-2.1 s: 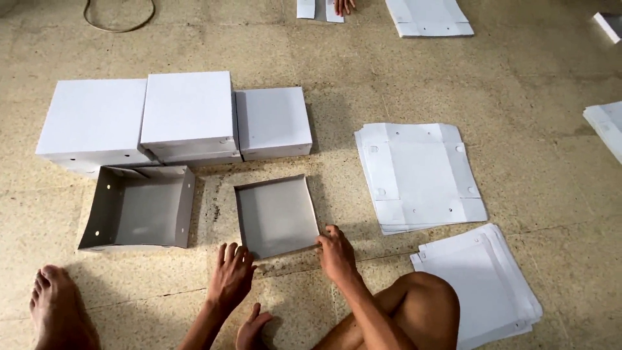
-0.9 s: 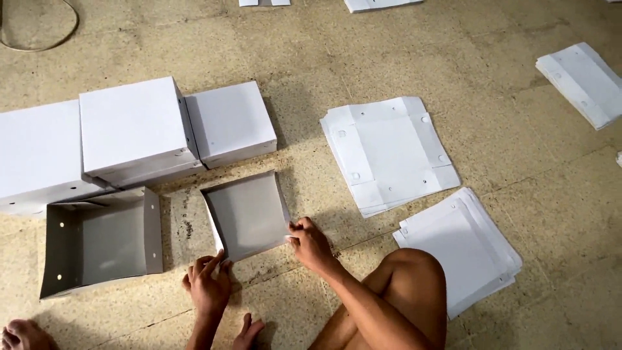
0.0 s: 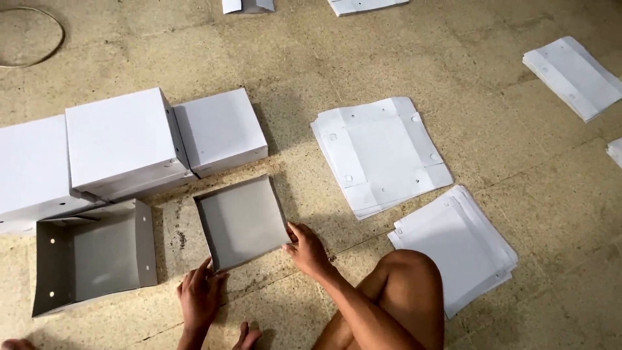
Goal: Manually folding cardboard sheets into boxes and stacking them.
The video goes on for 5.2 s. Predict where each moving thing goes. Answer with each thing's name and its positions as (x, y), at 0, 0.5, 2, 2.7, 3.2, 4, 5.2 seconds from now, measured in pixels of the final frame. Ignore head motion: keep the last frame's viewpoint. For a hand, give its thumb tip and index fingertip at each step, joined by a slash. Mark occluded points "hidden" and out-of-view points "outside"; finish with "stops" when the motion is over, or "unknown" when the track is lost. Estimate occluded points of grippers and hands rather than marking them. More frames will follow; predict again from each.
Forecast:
shallow cardboard box lid: (242, 223) (247, 219) (245, 235) (244, 227) (241, 221) (246, 217) (237, 215)
left hand: (225, 276)/(212, 258) (223, 271)/(214, 255) (213, 283)/(211, 277) (226, 283)/(213, 267) (224, 272)/(213, 257) (225, 265)/(214, 250) (245, 250)/(207, 252)
right hand: (285, 246)/(290, 221) (286, 244)/(292, 220) (290, 253)/(290, 253) (290, 255)/(290, 234) (284, 247)/(284, 227) (287, 241)/(288, 222) (292, 250)/(280, 244)

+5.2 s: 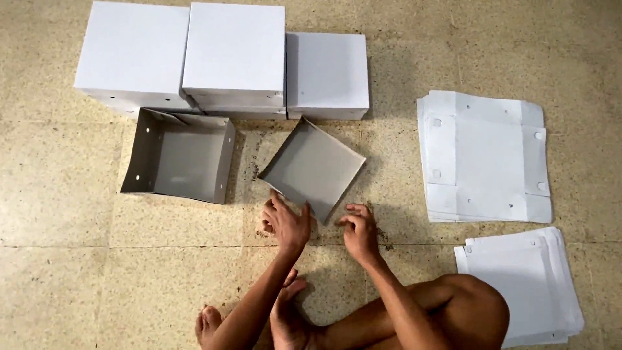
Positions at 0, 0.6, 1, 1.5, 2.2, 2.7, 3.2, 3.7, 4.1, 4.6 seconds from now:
shallow cardboard box lid: (312, 169) (320, 191) (325, 190) (323, 185) (322, 182) (323, 183) (325, 184) (326, 186) (367, 209) (402, 179)
deep cardboard box base with holes: (182, 157) (182, 157) (182, 157) (182, 157) (182, 157) (182, 157) (182, 157) (182, 157) (275, 180) (277, 189)
left hand: (309, 206)/(273, 193) (302, 232)/(294, 206) (293, 234)/(289, 229) (287, 225)/(289, 218) (279, 220)/(287, 212) (292, 219)/(288, 206) (294, 227)/(289, 208) (239, 208)/(237, 194) (317, 227)/(313, 210) (258, 213)/(238, 188)
right hand: (351, 223)/(342, 213) (356, 218)/(358, 198) (349, 231)/(357, 219) (353, 227)/(357, 222) (358, 222)/(357, 221) (352, 221)/(356, 206) (357, 210)/(364, 205) (366, 204)/(369, 196) (411, 211)/(407, 205) (440, 187)/(445, 174)

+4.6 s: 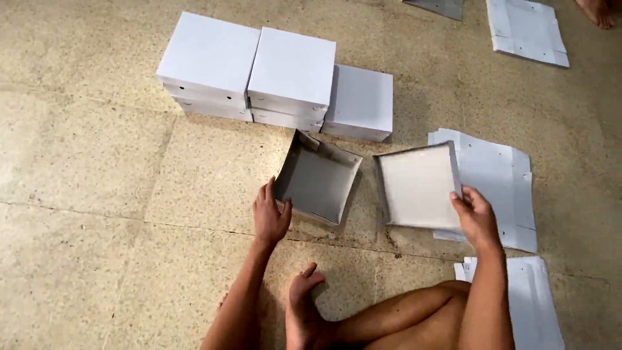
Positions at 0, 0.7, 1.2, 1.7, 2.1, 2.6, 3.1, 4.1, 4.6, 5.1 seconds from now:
shallow cardboard box lid: (419, 187) (353, 142) (343, 140) (339, 164) (347, 188) (343, 185) (326, 168) (323, 161) (324, 158) (332, 178)
deep cardboard box base with holes: (317, 179) (332, 188) (331, 184) (328, 195) (341, 202) (341, 202) (355, 182) (346, 168) (345, 163) (350, 188)
left hand: (291, 201)/(275, 178) (311, 220)/(293, 188) (312, 217)/(297, 189) (307, 213)/(296, 192) (315, 220)/(301, 189) (337, 230)/(351, 206) (336, 209)/(336, 180) (325, 199)/(326, 177) (326, 199)/(326, 176) (326, 185)/(325, 172)
right hand: (452, 194)/(456, 186) (370, 155)/(368, 135) (358, 152)/(355, 134) (352, 187)/(346, 166) (335, 231)/(343, 209) (345, 239)/(358, 223) (354, 222)/(362, 202) (345, 204)/(347, 185) (343, 202)/(347, 182) (356, 187)/(364, 179)

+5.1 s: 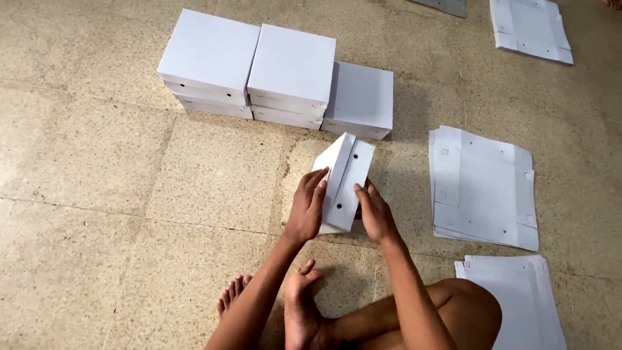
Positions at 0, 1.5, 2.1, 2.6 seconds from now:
shallow cardboard box lid: (331, 175) (313, 173) (356, 192) (412, 183)
deep cardboard box base with holes: (348, 184) (337, 175) (358, 202) (406, 192)
left hand: (325, 182)/(324, 169) (321, 177)/(307, 143) (345, 209)/(365, 187) (367, 266)/(373, 248)
right hand: (355, 184)/(363, 177) (337, 224)/(343, 202) (381, 205)/(390, 200) (429, 221)/(425, 211)

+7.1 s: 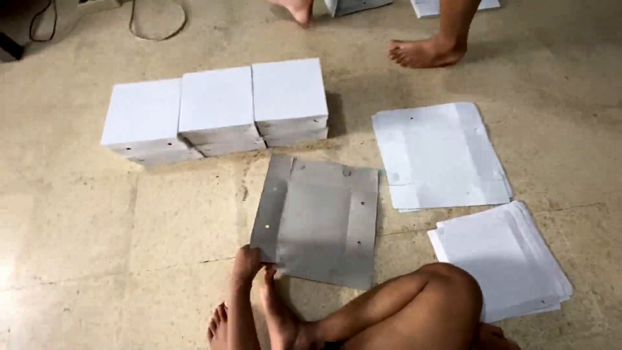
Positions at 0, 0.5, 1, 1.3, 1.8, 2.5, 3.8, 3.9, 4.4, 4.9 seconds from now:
white and grey creased cardboard sheet: (317, 220) (314, 225) (306, 212) (291, 207) (285, 207) (281, 205) (297, 216) stops
left hand: (265, 251)/(263, 253) (311, 241)/(298, 219) (295, 228)/(287, 209) (284, 227)/(275, 208) (281, 225)/(273, 207) (312, 235)/(310, 213) (282, 222)/(284, 207) (281, 215)/(283, 209) (278, 198)/(274, 188) (279, 200)/(276, 180)

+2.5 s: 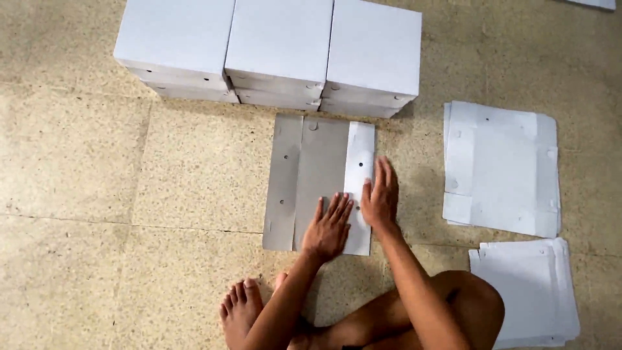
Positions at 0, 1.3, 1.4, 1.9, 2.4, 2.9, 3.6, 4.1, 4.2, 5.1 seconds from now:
white and grey creased cardboard sheet: (321, 185) (334, 200) stops
left hand: (349, 226)/(353, 202) (312, 199)/(317, 183) (313, 192)/(316, 185) (316, 174)/(313, 160) (317, 176)/(318, 151) (325, 179)/(319, 151) (337, 187)/(319, 150) (308, 147)/(318, 156) (301, 139)/(312, 159) (325, 160)/(323, 160)
right hand: (367, 180)/(375, 160) (339, 180)/(354, 158) (333, 186)/(354, 161) (343, 180)/(351, 160) (355, 171)/(354, 152) (358, 163)/(356, 153) (368, 147)/(361, 164) (321, 157)/(337, 169) (321, 158)/(337, 170) (346, 151)/(346, 165)

